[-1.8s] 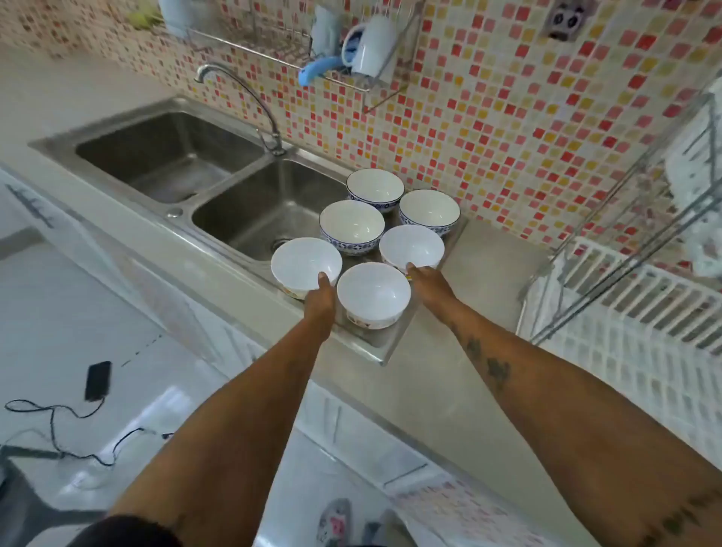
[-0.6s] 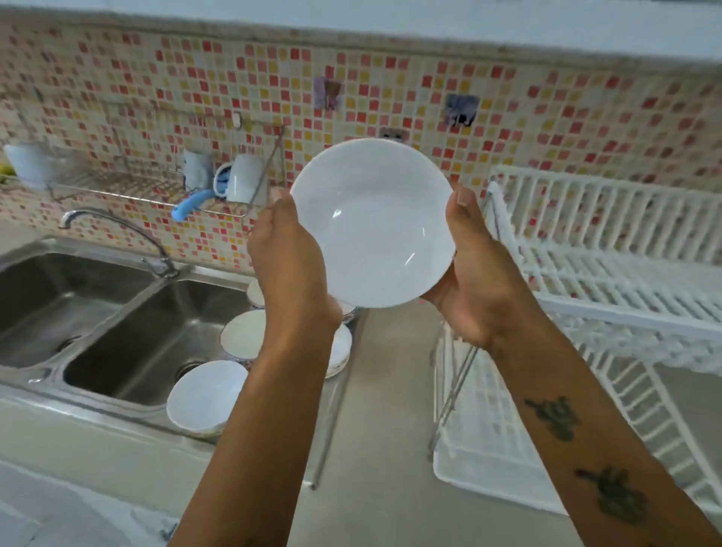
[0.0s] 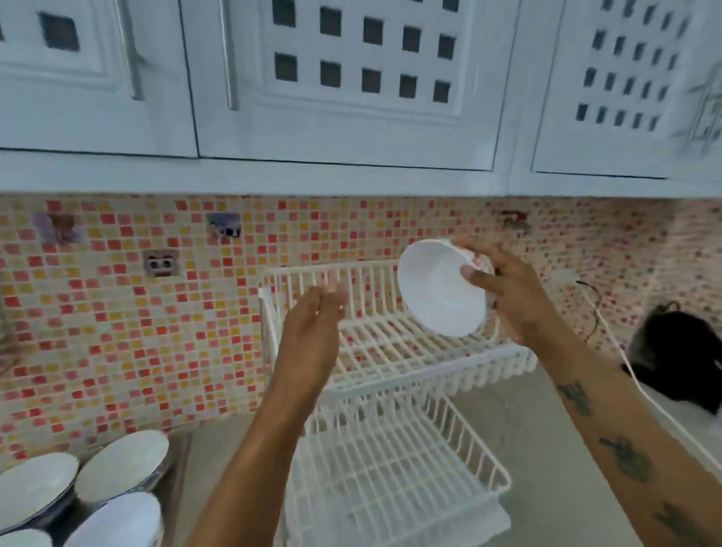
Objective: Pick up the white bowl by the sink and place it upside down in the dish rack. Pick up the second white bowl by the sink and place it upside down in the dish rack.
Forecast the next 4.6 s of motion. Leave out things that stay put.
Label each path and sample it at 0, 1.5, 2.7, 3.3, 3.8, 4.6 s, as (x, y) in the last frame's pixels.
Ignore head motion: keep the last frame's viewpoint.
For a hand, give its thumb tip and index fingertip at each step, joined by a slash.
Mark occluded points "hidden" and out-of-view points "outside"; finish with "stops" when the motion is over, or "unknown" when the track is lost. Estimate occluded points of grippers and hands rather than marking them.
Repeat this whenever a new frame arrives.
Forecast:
white bowl with bear print: (443, 288) hidden hidden hidden (432, 340) (432, 340)
white bowl with bear print: outside outside outside outside (366, 247) (453, 308)
left hand: (333, 281)/(355, 292) (306, 392)/(311, 378) outside outside (268, 230)/(311, 236) (450, 300)/(428, 278)

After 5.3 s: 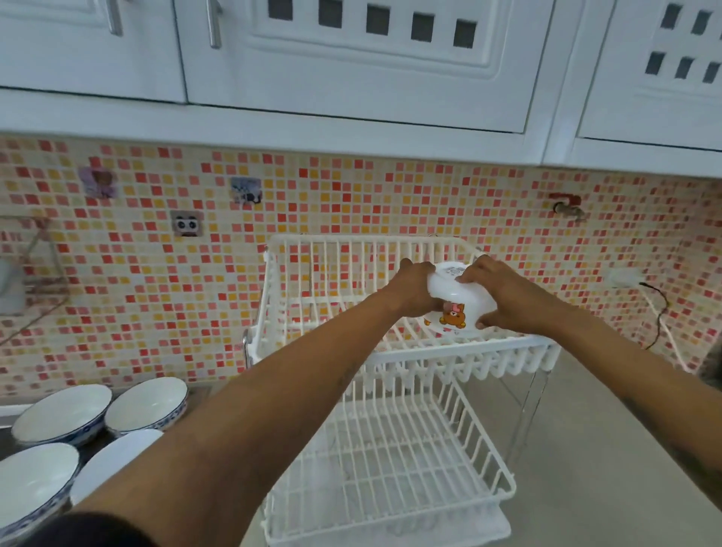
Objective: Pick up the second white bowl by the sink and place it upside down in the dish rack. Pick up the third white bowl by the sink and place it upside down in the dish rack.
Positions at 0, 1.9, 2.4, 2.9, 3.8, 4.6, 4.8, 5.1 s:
white bowl with bear print: (460, 298) hidden (452, 317) stops
white bowl with bear print: (113, 462) (125, 465) (49, 306) (406, 202) (464, 257) (464, 292) (465, 293) (461, 298)
left hand: (453, 306)/(436, 274) (79, 490)/(86, 477) unknown
right hand: (475, 325)/(458, 277) (149, 423)/(155, 431) (67, 327)/(120, 250) (441, 249)/(447, 138) (482, 229)/(468, 238) (475, 265)/(458, 254) (479, 270)/(461, 258) (480, 276)/(464, 261)

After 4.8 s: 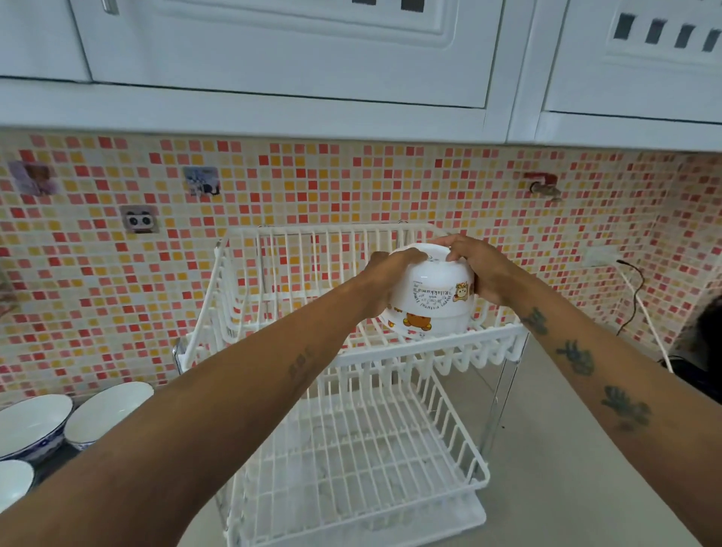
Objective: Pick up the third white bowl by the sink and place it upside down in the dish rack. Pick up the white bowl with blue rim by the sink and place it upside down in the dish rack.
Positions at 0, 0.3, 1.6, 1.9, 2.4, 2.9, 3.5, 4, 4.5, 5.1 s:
blue-rimmed floral bowl: (107, 414) (107, 414) (107, 414) (107, 414) (111, 416) (67, 374) (24, 243) (294, 235) (309, 292) (303, 310)
left hand: (429, 252)/(410, 259) (423, 259)/(398, 261) outside outside (57, 406)/(67, 420) outside/(57, 378) outside/(56, 240) (298, 225)/(286, 222) (323, 303)/(284, 255) (317, 324)/(286, 263)
right hand: (447, 258)/(428, 246) (448, 265)/(431, 250) outside (91, 403)/(118, 403) (127, 421)/(151, 400) (100, 373)/(111, 342) (131, 276)/(99, 189) (334, 170)/(309, 223) (310, 265)/(315, 269) (311, 279)/(307, 285)

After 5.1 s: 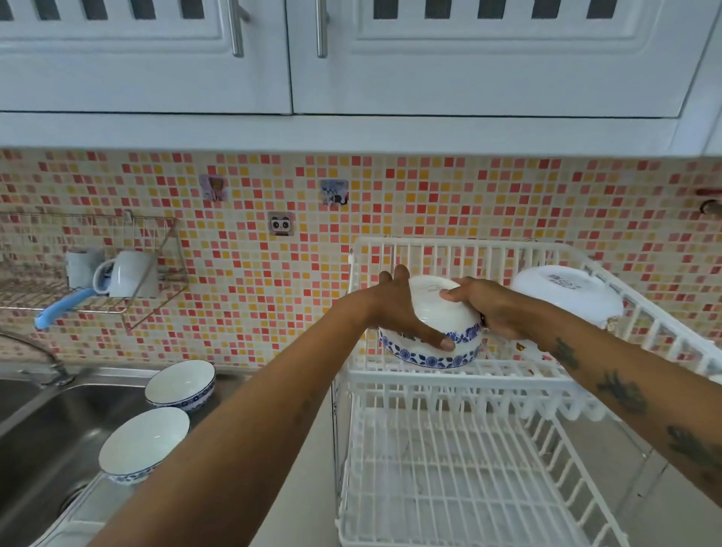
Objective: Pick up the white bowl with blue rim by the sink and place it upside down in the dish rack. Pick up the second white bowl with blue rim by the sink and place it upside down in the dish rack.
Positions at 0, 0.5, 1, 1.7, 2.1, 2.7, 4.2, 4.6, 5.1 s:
blue-rimmed floral bowl: (432, 323) (434, 327) (433, 342) stops
blue-rimmed floral bowl: (143, 444) (143, 444) (143, 444) (143, 444) (155, 442) (147, 388) (445, 264) (442, 287) (439, 307)
left hand: (447, 338)/(413, 274) (422, 289)/(400, 275) (352, 259)/(363, 253) (80, 403)/(103, 423) (119, 427)/(117, 443) (85, 366)/(110, 366) (473, 280)/(414, 218) (468, 299)/(412, 243) (464, 316)/(409, 262)
right hand: (439, 293)/(434, 297) (438, 297)/(434, 286) (366, 219)/(369, 216) (153, 361)/(155, 363) (164, 415)/(186, 420) (166, 359)/(183, 360) (458, 220)/(439, 242) (450, 258)/(439, 265) (448, 277)/(436, 285)

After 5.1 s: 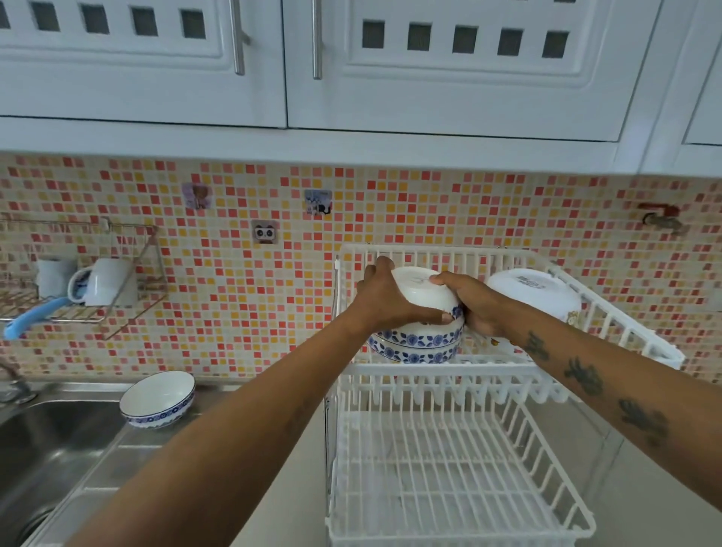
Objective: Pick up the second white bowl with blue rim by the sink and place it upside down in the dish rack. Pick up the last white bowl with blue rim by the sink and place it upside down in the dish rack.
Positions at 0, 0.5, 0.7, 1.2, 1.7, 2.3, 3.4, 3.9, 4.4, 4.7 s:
blue-rimmed floral bowl: (158, 399) (158, 399) (158, 399) (158, 399) (158, 399) (158, 399) (157, 379) (183, 248) (417, 173) (438, 195)
left hand: (445, 314)/(393, 266) (430, 272)/(400, 293) (410, 288)/(384, 296) (397, 253)/(387, 269) (142, 284)/(165, 320) (55, 379)/(83, 407) (80, 363)/(129, 361) unknown
right hand: (429, 280)/(418, 288) (427, 281)/(432, 291) (434, 287)/(438, 289) (389, 249)/(418, 235) (157, 295)/(175, 299) (171, 359)/(181, 378) (199, 350)/(195, 356) (257, 256)/(252, 208) (466, 195)/(480, 128) (533, 139)/(456, 192)

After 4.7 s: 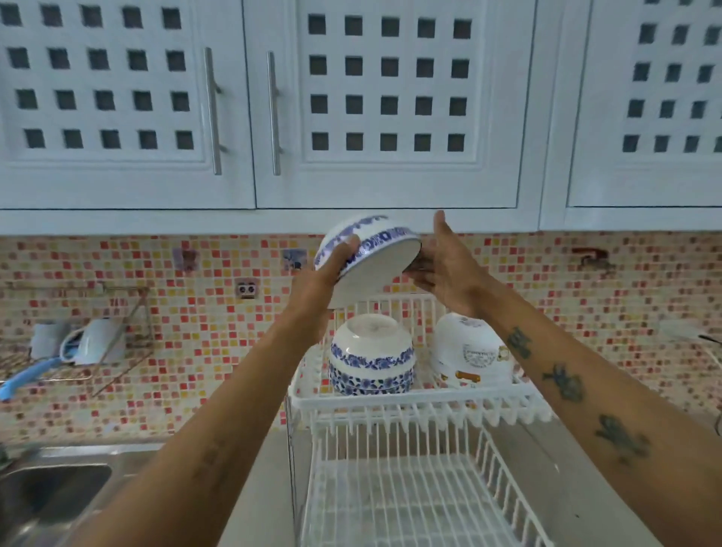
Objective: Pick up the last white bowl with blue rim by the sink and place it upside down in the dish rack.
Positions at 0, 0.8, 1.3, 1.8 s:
blue-rimmed floral bowl: (368, 257) (379, 326) (377, 333) (378, 333)
left hand: (361, 239)/(366, 243) (395, 363)/(360, 303) (390, 368)/(354, 307) (395, 365)/(349, 313)
right hand: (435, 214)/(388, 252) (388, 307)/(384, 321) (392, 314)/(386, 329) (403, 327)/(416, 336)

